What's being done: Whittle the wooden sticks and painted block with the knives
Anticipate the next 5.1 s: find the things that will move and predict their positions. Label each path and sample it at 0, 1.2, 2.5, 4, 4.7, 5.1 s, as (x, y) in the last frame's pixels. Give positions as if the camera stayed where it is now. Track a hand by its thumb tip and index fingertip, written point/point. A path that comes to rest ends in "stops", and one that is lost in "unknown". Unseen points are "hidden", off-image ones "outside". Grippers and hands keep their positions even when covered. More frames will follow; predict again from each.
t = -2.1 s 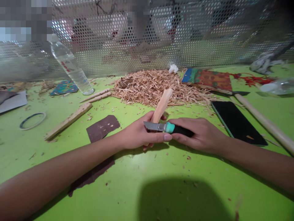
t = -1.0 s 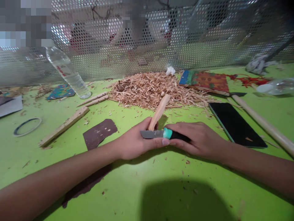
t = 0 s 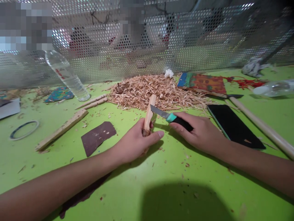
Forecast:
short flat wooden stick with a knot: (149, 114) (154, 114) (140, 108) (171, 121) (148, 112) (153, 125)
knife with black and teal handle: (171, 118) (167, 138) (175, 119) (161, 144) (161, 163) (160, 159)
left hand: (168, 132)/(153, 130) (169, 148)/(157, 121) (142, 107)/(143, 109) (161, 125)/(161, 119) (158, 120)/(148, 57) (168, 118)/(178, 98)
right hand: (171, 125)/(170, 121) (169, 145)/(164, 137) (175, 125)/(172, 125) (164, 153)/(164, 144) (167, 184)/(159, 153) (165, 177)/(158, 151)

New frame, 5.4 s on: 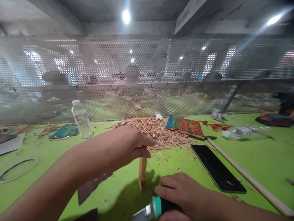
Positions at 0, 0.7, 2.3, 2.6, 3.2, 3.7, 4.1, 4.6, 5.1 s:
short flat wooden stick with a knot: (143, 167) (139, 183) (144, 178) (141, 177) (142, 171) (147, 167) (148, 165) (150, 165) (151, 166)
knife with black and teal handle: (157, 207) (156, 188) hidden (158, 199) (157, 199) (157, 199) (157, 198) (164, 170) (166, 168)
left hand: (151, 154)/(153, 161) (147, 169)/(150, 175) (190, 174)/(170, 170) (177, 174)/(174, 171) (169, 158)/(154, 157) (148, 156)/(150, 156) (167, 151)/(159, 152) (173, 143)/(163, 151) (174, 142)/(166, 150)
right hand: outside/(156, 198) (158, 197)/(163, 193) unknown

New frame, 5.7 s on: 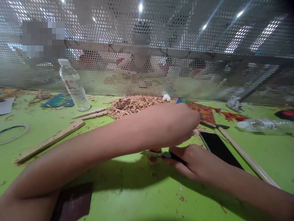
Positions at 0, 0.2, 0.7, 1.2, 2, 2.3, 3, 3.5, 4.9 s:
short flat wooden stick with a knot: (155, 151) (155, 150) (155, 153) (155, 153) (153, 158) (154, 158) (155, 159) hidden (152, 157)
knife with black and teal handle: (167, 155) (167, 162) (165, 163) (165, 160) (168, 155) (165, 163) (167, 164) (171, 160) (174, 161)
left hand: (186, 129)/(176, 135) (183, 127)/(175, 133) (185, 130)/(178, 135) (186, 130)/(178, 136) (189, 132)/(178, 140) (185, 133)/(176, 138) (186, 137)/(178, 142) (192, 141)/(183, 141) (208, 132)/(191, 145)
right hand: (167, 161)/(174, 165) (167, 165)/(173, 168) (167, 166)/(173, 167) (167, 162)/(174, 166) (169, 159)/(171, 164) (168, 165)/(174, 169) (168, 166)/(175, 170) (174, 161)/(174, 163) (195, 176)/(177, 159)

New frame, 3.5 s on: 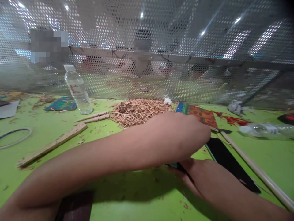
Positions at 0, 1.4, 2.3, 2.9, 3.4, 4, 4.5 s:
short flat wooden stick with a knot: hidden (156, 162) hidden hidden hidden (156, 152) (159, 142)
knife with black and teal handle: (174, 165) (177, 167) (167, 171) (172, 167) (176, 169) (170, 163) (169, 163)
left hand: (196, 146)/(186, 146) (212, 138)/(195, 150) unknown
right hand: (177, 166)/(177, 169) (199, 182)/(181, 165) (183, 181)/(168, 167) (192, 180)/(174, 164) (182, 176)/(168, 163) (186, 173)/(170, 158) (185, 172)/(169, 155)

